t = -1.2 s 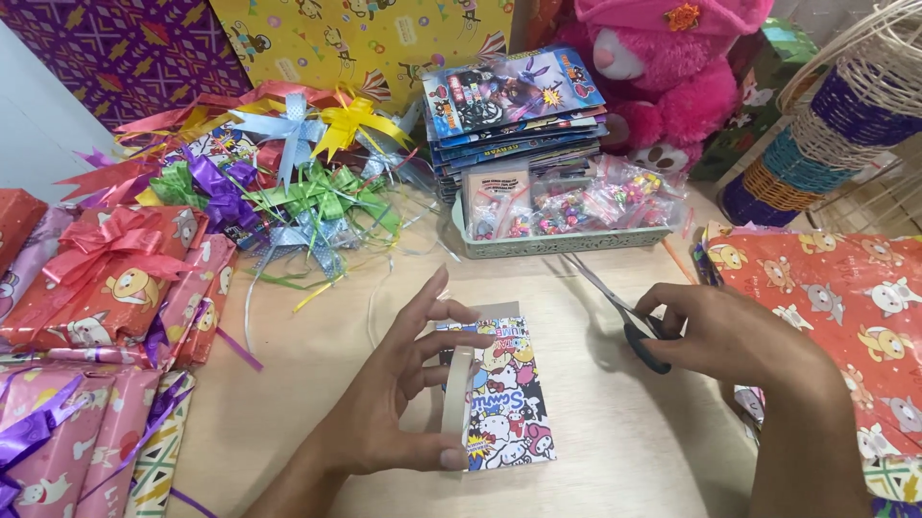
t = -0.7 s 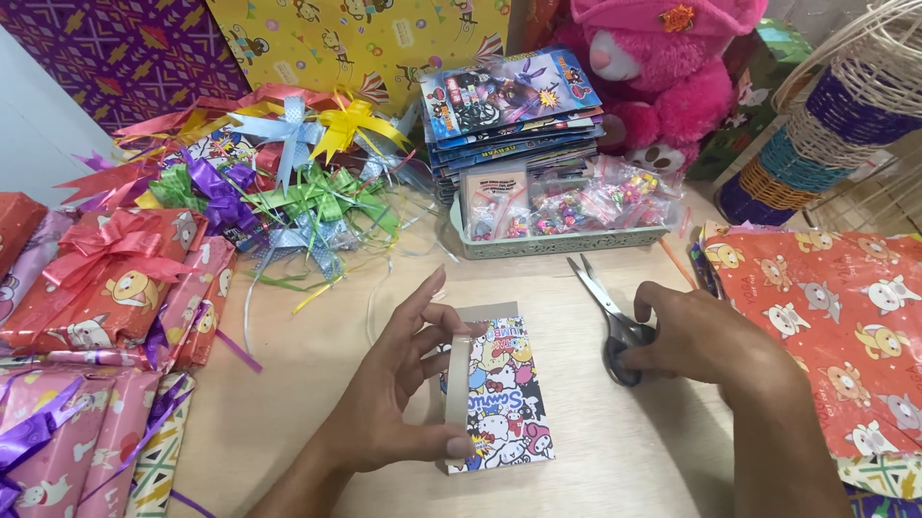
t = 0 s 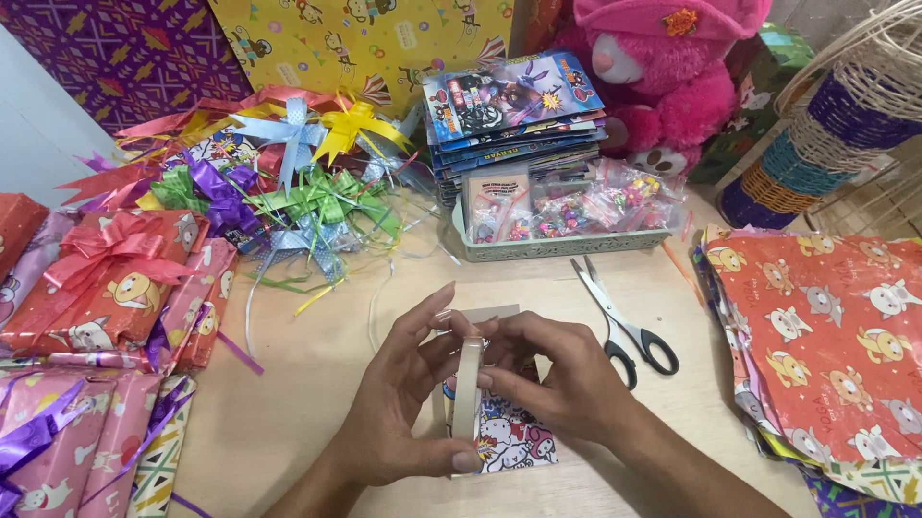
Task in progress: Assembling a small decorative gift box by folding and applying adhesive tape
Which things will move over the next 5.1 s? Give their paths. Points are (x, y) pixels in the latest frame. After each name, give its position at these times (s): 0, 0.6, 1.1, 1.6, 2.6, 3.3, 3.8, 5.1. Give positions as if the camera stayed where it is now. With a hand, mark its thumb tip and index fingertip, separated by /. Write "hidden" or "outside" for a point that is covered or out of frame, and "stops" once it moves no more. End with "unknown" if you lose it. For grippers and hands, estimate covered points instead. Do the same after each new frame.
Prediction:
roll of clear tape: (468, 399) (538, 341) (618, 309) stops
small cartoon-print gift box: (501, 400) (501, 400) (501, 400) (501, 400) (496, 396) (490, 364) (488, 352) (482, 351)
left hand: (473, 457)/(452, 289) (472, 384)/(435, 281) (468, 369)/(450, 297) (493, 417)/(494, 326) (459, 360)/(426, 305) (460, 363)/(459, 317) (457, 364)/(475, 342) (458, 368)/(477, 346)
right hand: (479, 378)/(475, 335) (550, 303)/(549, 293) (639, 280)/(640, 286) (532, 316)/(529, 288) (517, 339)/(535, 252) (522, 347)/(569, 269) (527, 369)/(541, 323) (495, 366)/(503, 343)

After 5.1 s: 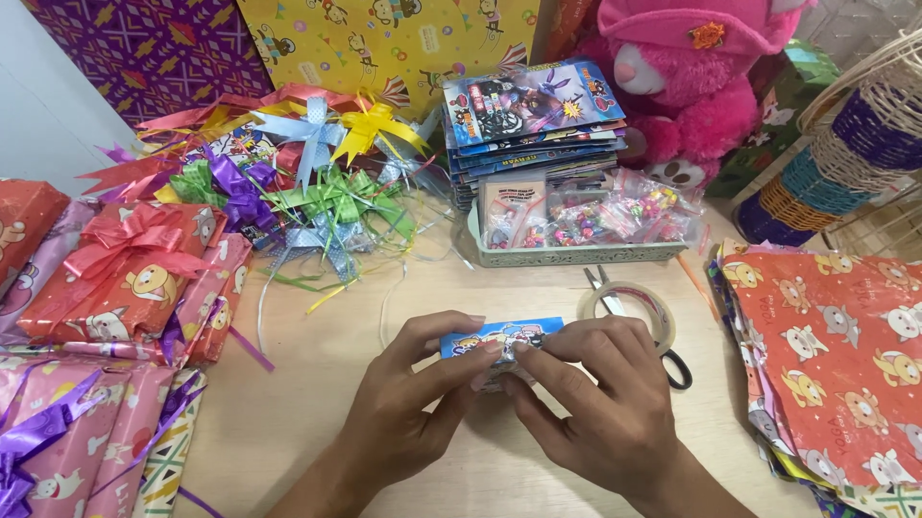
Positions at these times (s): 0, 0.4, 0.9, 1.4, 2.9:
small cartoon-print gift box: (500, 357) (500, 357) (500, 357) (499, 357) (522, 379)
left hand: (472, 373)/(493, 351) (471, 371)/(494, 349) (471, 371)/(494, 352) (472, 371)/(495, 351) (481, 395)/(508, 392)
right hand: (510, 372)/(520, 350) (506, 366)/(519, 347) (528, 392)/(517, 346) (521, 359)/(519, 343) (524, 370)/(528, 353)

